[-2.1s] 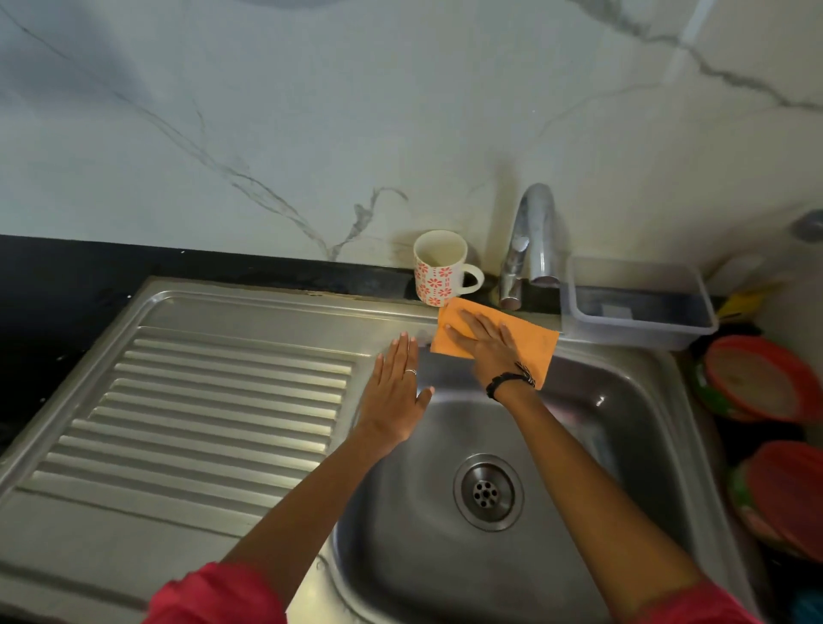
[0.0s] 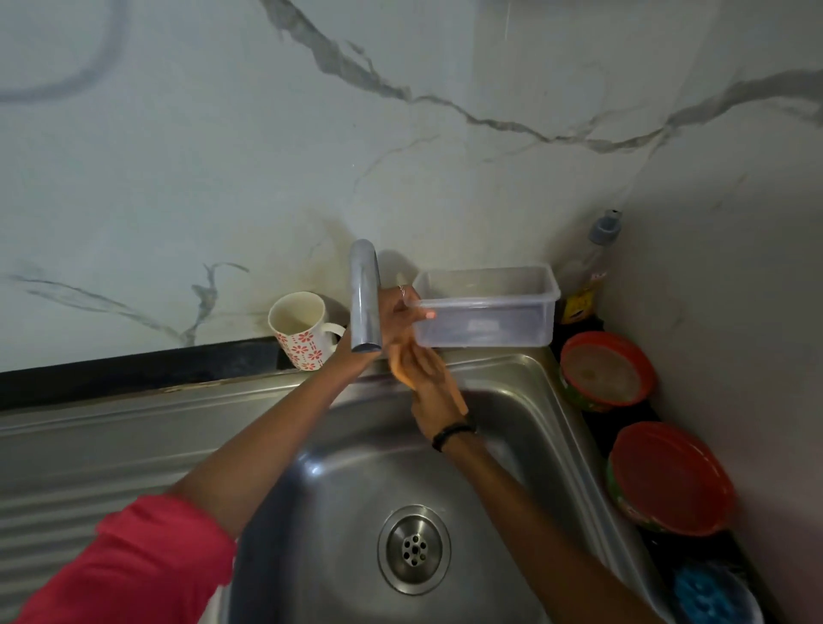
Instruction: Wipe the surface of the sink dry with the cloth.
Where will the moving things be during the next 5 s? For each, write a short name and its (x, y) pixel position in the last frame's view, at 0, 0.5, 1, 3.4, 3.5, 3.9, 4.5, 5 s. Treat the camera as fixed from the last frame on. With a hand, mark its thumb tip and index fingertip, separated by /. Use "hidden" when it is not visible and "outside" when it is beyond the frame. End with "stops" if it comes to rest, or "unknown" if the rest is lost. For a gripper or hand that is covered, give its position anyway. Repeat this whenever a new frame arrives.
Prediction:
orange cloth: hidden hidden (500, 379) hidden (611, 617) outside outside outside
clear plastic container: hidden hidden (478, 293) (492, 335) stops

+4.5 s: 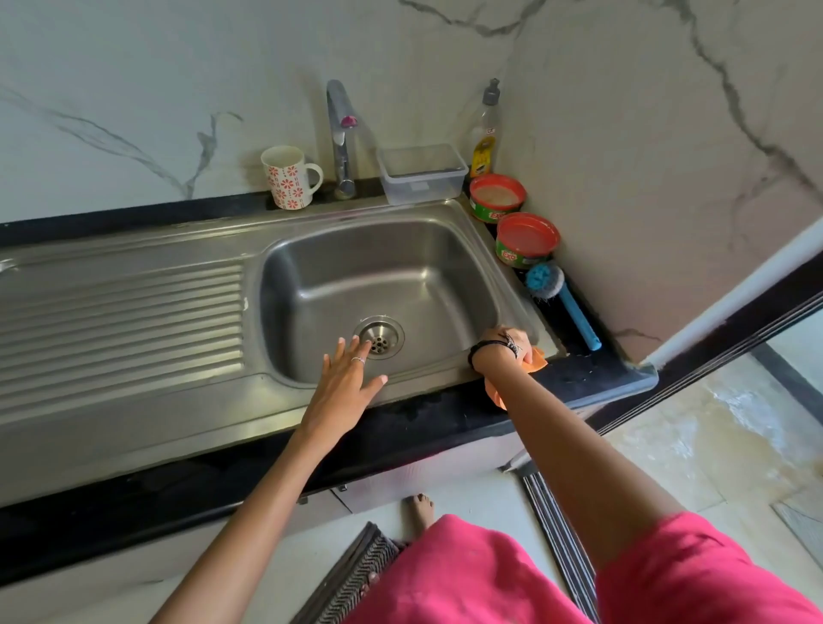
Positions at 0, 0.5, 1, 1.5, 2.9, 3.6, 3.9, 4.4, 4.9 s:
orange cloth: (514, 371) (413, 385) (435, 338) (421, 360) (146, 434) outside outside outside outside
left hand: (385, 371)/(367, 330) (322, 384)/(322, 343) (319, 368)/(312, 336) (300, 397)/(281, 371) outside outside outside outside outside
right hand: (487, 373)/(506, 347) (383, 356)/(390, 366) (425, 333)/(391, 325) (429, 379)/(396, 375) (147, 450)/(120, 456) outside outside outside outside

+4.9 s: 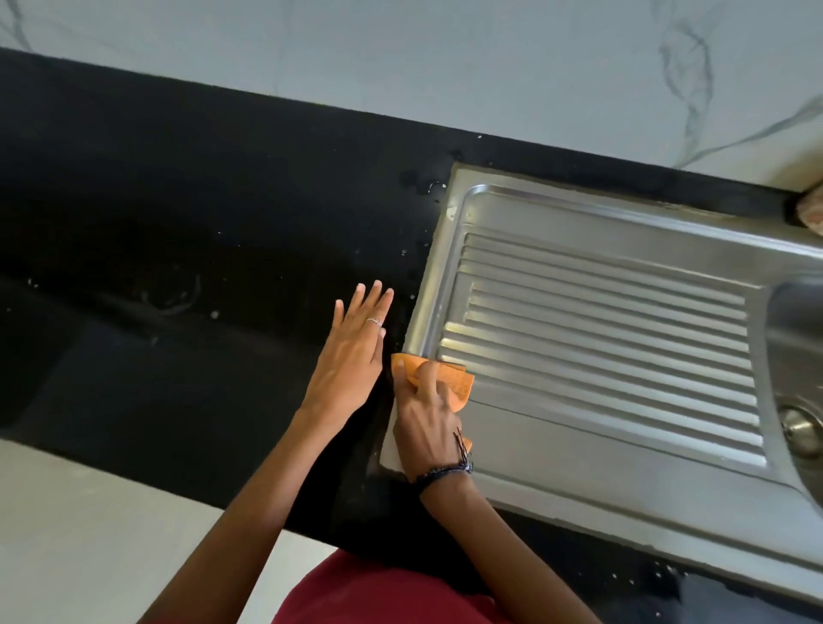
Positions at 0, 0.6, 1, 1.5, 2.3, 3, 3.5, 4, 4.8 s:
orange cloth: (436, 387) (457, 301) (469, 250) (477, 220) (513, 226) (506, 241) (490, 225) (490, 243) (630, 244)
left hand: (379, 323)/(385, 281) (406, 254)/(409, 212) (418, 217)/(426, 176) (423, 201)/(432, 160) (427, 214)/(437, 167) (441, 222)/(445, 178) (449, 222)/(453, 182) (464, 243)/(455, 202) (589, 287)/(570, 238)
right hand: (415, 397)/(404, 349) (418, 336)/(429, 302) (434, 278)/(446, 256) (442, 246)/(450, 216) (503, 198)/(514, 192) (472, 240)/(486, 209) (461, 217)/(473, 192) (455, 248)/(467, 211) (609, 242)/(621, 209)

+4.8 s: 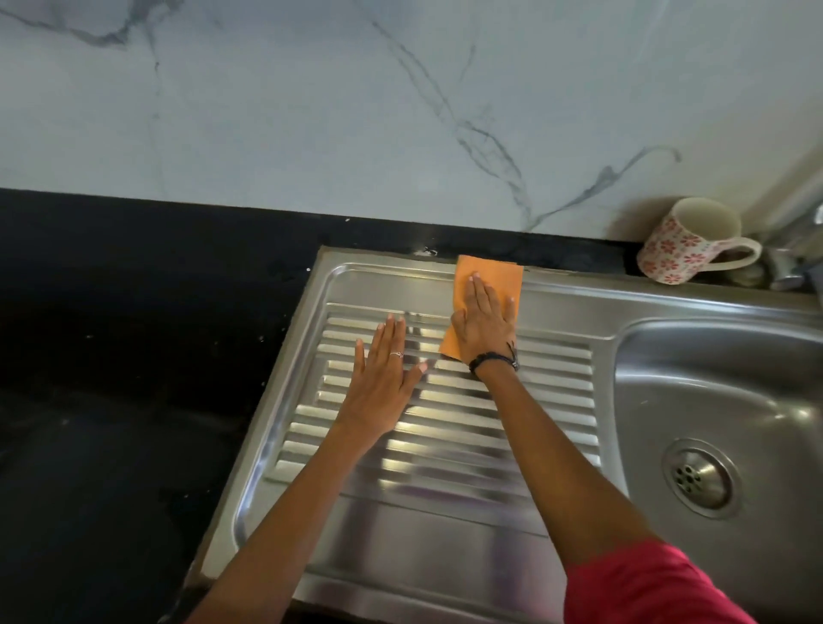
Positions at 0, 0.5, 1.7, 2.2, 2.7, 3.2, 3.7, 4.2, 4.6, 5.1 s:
orange cloth: (484, 308) (604, 327) (452, 358) (340, 351) (438, 369) (599, 405) (390, 388) (340, 411) (506, 423) (571, 482)
left hand: (419, 361)/(399, 314) (478, 385)/(451, 336) (342, 399)/(324, 351) (286, 414)/(266, 370) (341, 449)/(317, 401) (413, 475)/(395, 420) (326, 466)/(295, 408) (295, 480)/(269, 430) (369, 494)/(355, 435) (347, 491)/(331, 435)
right hand: (462, 308)/(472, 276) (581, 324)/(608, 298) (425, 347)/(439, 322) (310, 346)/(318, 322) (414, 361)/(419, 345) (579, 393)/(593, 385) (365, 378)/(377, 353) (309, 415)/(315, 379) (467, 413)/(486, 380) (535, 450)/(578, 432)

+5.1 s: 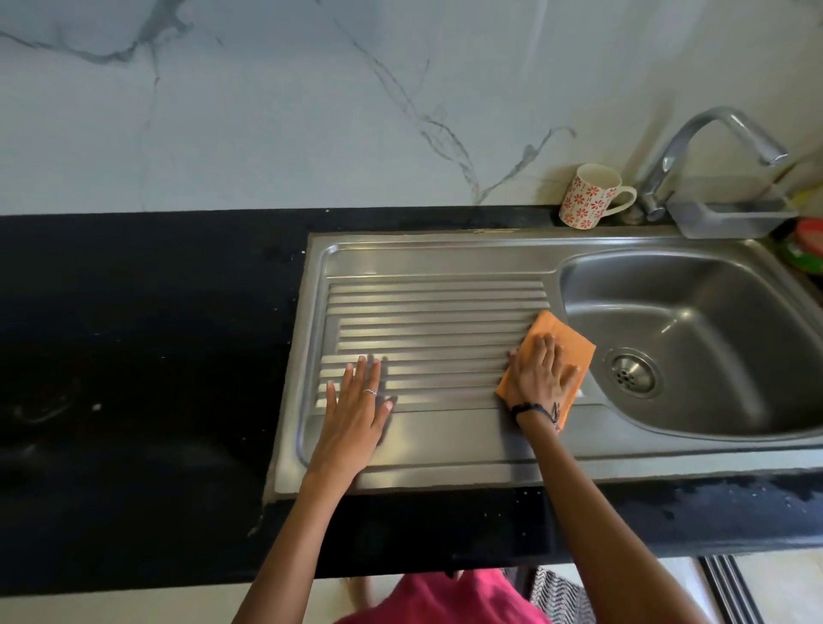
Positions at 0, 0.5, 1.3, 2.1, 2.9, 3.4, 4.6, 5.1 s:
orange cloth: (548, 368) (357, 374) (470, 384) (519, 407) (347, 413) (362, 441) (608, 407) (614, 400)
left hand: (391, 392)/(369, 352) (304, 409)/(291, 369) (361, 410)/(352, 366) (355, 448)/(338, 397) (312, 455)/(299, 412) (342, 469)/(326, 424) (592, 434)/(580, 392) (585, 385)/(569, 352)
right hand: (518, 350)/(545, 334) (321, 369)/(333, 344) (451, 380)/(448, 355) (514, 410)/(507, 377) (336, 426)/(313, 405) (358, 458)/(329, 456) (612, 422)/(584, 397) (591, 409)/(577, 376)

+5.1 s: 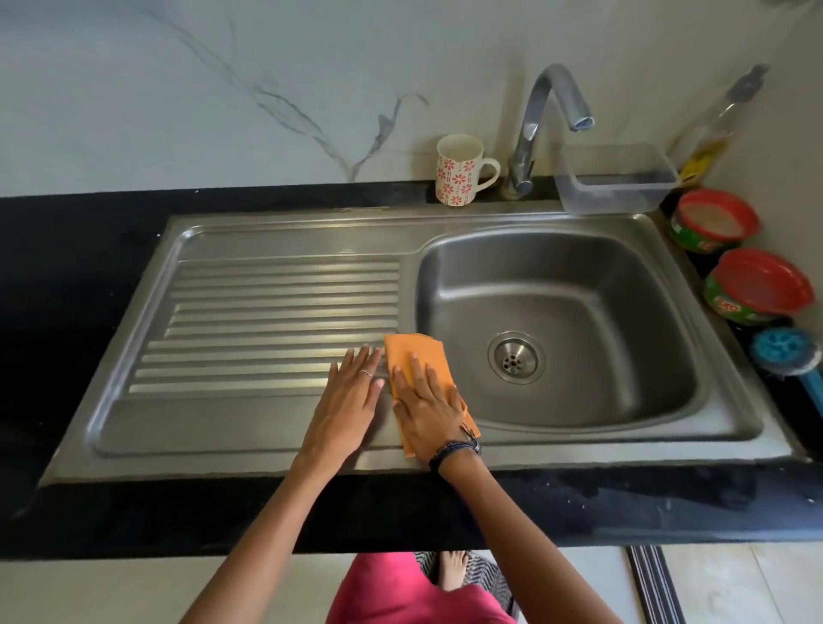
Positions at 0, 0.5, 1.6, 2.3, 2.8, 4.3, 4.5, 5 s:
orange cloth: (427, 387) (406, 325) (424, 325) (436, 382) (434, 387) (501, 421) (587, 423) (577, 426)
left hand: (379, 373)/(375, 337) (377, 328)/(379, 295) (369, 334)/(381, 295) (403, 365)/(402, 328) (427, 417)/(406, 365) (500, 417)/(474, 371) (525, 411)/(502, 367) (560, 419)/(544, 385)
right hand: (398, 397)/(396, 362) (392, 323)/(402, 293) (423, 290)/(400, 317) (431, 361)/(425, 377) (424, 379)/(426, 382) (488, 418)/(478, 422) (567, 417)/(551, 427) (549, 419)/(550, 428)

